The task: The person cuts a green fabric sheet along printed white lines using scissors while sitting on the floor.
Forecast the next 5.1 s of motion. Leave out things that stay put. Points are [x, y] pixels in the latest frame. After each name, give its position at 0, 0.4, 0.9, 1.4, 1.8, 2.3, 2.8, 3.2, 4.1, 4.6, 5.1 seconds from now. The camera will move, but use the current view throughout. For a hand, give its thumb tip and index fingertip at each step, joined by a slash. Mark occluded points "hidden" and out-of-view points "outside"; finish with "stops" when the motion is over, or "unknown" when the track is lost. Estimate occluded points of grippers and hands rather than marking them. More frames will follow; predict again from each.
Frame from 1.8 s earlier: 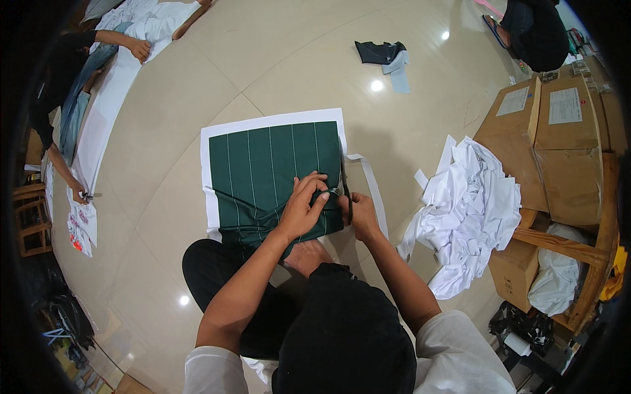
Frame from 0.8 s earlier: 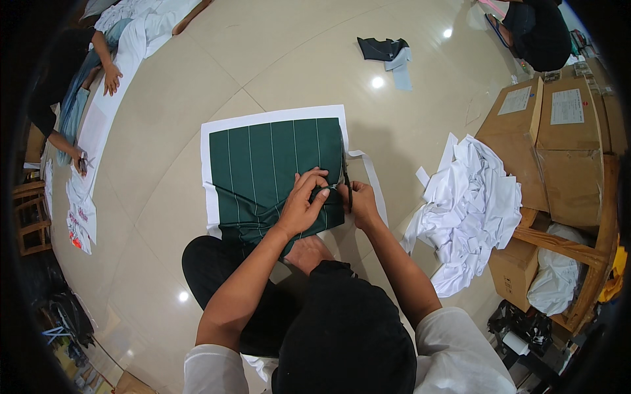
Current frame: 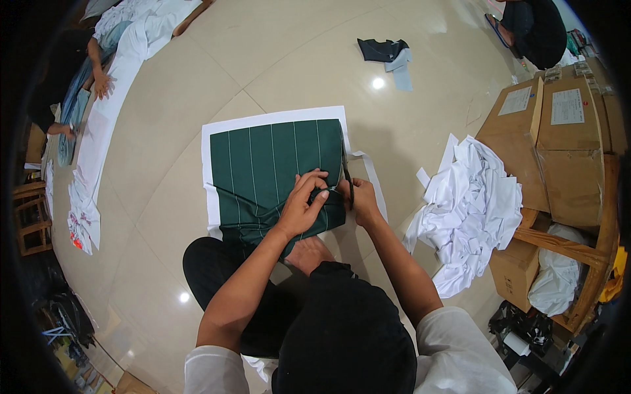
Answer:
black scissors: [347, 172] [348, 169] [347, 170] [347, 164] [347, 162] [346, 162] [346, 159] [347, 157] [347, 152] [352, 147] [441, 197]
white fabric strip: [375, 183] [375, 183] [375, 183] [375, 183] [375, 183] [375, 183] [375, 183] [375, 183] [375, 183] [361, 152] [413, 232]
right hand: [340, 183]/[347, 191] [340, 178]/[347, 187] [339, 181]/[346, 187] [339, 173]/[345, 183] [338, 170]/[345, 179] [338, 173]/[345, 180] [339, 169]/[346, 177] [339, 167]/[346, 175] [338, 161]/[347, 172] [342, 158]/[350, 167] [433, 206]/[435, 216]

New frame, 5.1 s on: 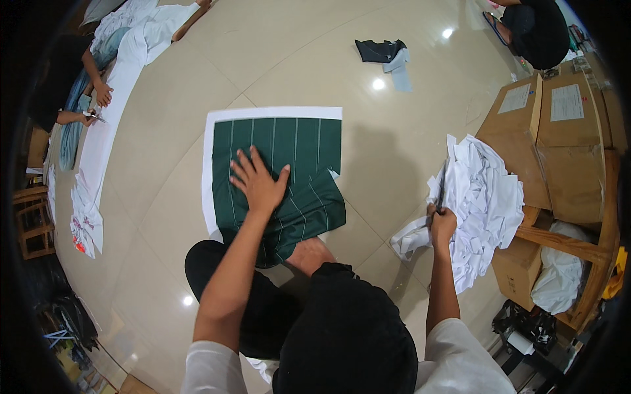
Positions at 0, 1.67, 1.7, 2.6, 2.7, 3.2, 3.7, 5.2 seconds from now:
green striped fabric sheet: [277, 177] [246, 146] [242, 147] [215, 171] stops
black scissors: [441, 196] [364, 149] [361, 150] [341, 242] [337, 243] [325, 240] [324, 234] [321, 230]
left hand: [288, 166]/[252, 145] [177, 194]/[167, 201] [177, 195]/[170, 203] [138, 230]/[130, 232] [153, 218]/[145, 214] [299, 231]/[304, 227] [302, 210]/[311, 216] [308, 209]/[310, 217]
right hand: [432, 206]/[435, 216] [361, 167]/[374, 173] [362, 170]/[375, 177] [340, 263]/[353, 268] [340, 262]/[352, 267] [323, 257]/[331, 265] [321, 251]/[328, 258] [318, 248]/[326, 255]

